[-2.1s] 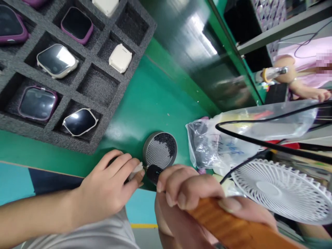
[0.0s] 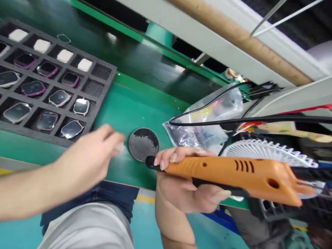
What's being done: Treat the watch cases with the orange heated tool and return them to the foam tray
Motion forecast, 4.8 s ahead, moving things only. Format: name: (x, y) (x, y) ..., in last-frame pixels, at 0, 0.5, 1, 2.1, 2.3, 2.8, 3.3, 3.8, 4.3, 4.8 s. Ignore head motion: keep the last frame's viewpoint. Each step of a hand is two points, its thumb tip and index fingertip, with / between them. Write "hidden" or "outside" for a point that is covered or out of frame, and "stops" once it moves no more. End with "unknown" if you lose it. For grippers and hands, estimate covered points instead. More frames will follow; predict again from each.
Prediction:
orange electric tool: (228, 174) (205, 166) (193, 163) (172, 172) (170, 172) (152, 163) (186, 157) (179, 156) (179, 157) (169, 168)
white watch case: (119, 147) (119, 162) (120, 163) (125, 166) stops
left hand: (114, 141)/(120, 137) (122, 167)/(127, 162) (117, 168)/(127, 162) (125, 174)/(131, 166) (125, 173)/(131, 166) (124, 170)/(128, 167) (124, 175)/(130, 166) (122, 177)/(130, 167) (128, 177)/(132, 166) (126, 175)/(131, 167)
right hand: (229, 192)/(199, 153) (233, 192)/(185, 150) (218, 183)/(181, 149) (181, 197)/(178, 164) (180, 199)/(176, 165) (162, 173)/(149, 157) (188, 181)/(176, 143) (195, 167)/(171, 144) (194, 171)/(173, 147) (196, 179)/(170, 157)

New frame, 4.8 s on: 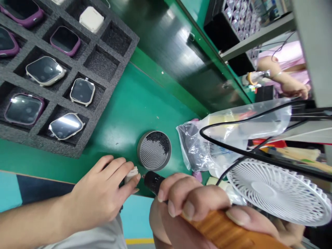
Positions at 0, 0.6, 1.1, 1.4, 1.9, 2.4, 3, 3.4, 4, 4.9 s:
orange electric tool: (223, 228) (213, 223) (210, 224) (206, 225) outside (258, 222) (226, 230) (218, 222) (238, 239) (259, 232)
left hand: (131, 187)/(138, 177) (131, 187)/(139, 176) (132, 187)/(138, 175) (131, 187)/(136, 176) (126, 191)/(137, 179) (124, 183)/(134, 176) (129, 184)/(137, 175) stops
right hand: outside/(241, 224) outside/(225, 216) outside/(225, 218) (217, 247)/(209, 218) unknown

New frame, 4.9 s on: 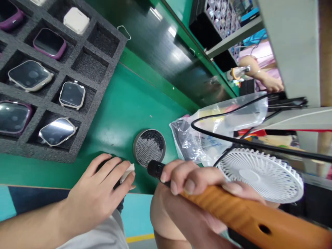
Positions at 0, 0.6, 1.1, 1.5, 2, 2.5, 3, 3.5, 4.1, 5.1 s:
orange electric tool: (241, 214) (212, 209) (202, 210) outside outside outside (325, 242) outside (259, 224) (260, 230)
white watch case: (127, 172) (128, 172) (127, 171) (116, 173) (87, 64) (90, 67) stops
white watch case: (76, 21) (76, 21) (76, 21) (76, 21) (76, 21) (75, 13) (123, 170) (112, 161) (121, 168) (121, 175)
left hand: (128, 183)/(133, 174) (130, 183)/(134, 173) (128, 182)/(133, 174) (119, 184)/(135, 174) (85, 69)/(92, 70) (101, 1)/outside (124, 174)/(133, 169) (139, 180)/(147, 176) (123, 176)/(123, 173) (126, 182)/(133, 175)
right hand: outside/(227, 185) (239, 223)/(215, 194) (212, 214)/(205, 197) unknown

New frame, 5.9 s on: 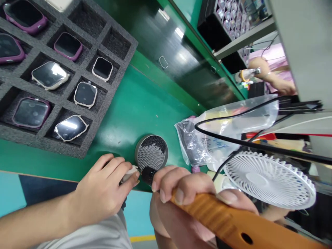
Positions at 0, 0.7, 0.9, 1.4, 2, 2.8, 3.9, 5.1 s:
orange electric tool: (228, 221) (221, 229) (269, 238) (258, 216) (246, 229) (204, 215) (252, 216) (203, 208)

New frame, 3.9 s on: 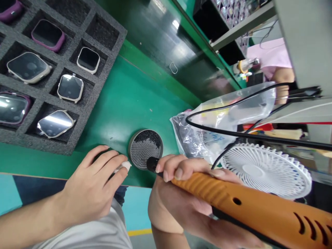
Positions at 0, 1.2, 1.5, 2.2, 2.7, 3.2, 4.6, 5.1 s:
orange electric tool: (241, 206) (188, 200) (196, 206) (222, 202) (204, 208) (189, 201) outside outside
white watch case: (123, 167) (125, 170) (125, 169) (125, 168) (124, 170) (124, 171) (100, 25) (100, 33)
white watch case: outside outside outside outside outside outside outside (72, 63)
left hand: (117, 178)/(126, 170) (122, 176)/(130, 171) (123, 176)/(129, 171) (122, 182)/(128, 171) (125, 182)/(130, 172) (124, 179)/(128, 172) outside unknown
right hand: (288, 236)/(220, 174) (208, 235)/(205, 194) (219, 230)/(206, 192) (264, 243)/(206, 175) (236, 224)/(212, 193) (208, 233)/(197, 199) unknown

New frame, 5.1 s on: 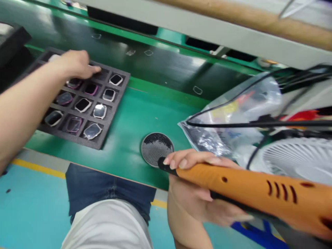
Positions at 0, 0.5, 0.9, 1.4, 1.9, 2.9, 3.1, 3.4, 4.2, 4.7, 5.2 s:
orange electric tool: (246, 187) (230, 171) (207, 164) (190, 170) (167, 164) (152, 161) (151, 160) (178, 158) (198, 163) (178, 170) (165, 165)
white watch case: (100, 96) (122, 136) (133, 162) (135, 167) stops
right hand: (260, 221)/(216, 164) (227, 190)/(203, 152) (214, 180)/(189, 148) (208, 183)/(188, 155) (188, 172)/(169, 147) (152, 173)/(151, 154) (143, 169)/(152, 143) (175, 173)/(169, 141) (235, 183)/(180, 145) (193, 176)/(178, 158) (174, 175)/(158, 158)

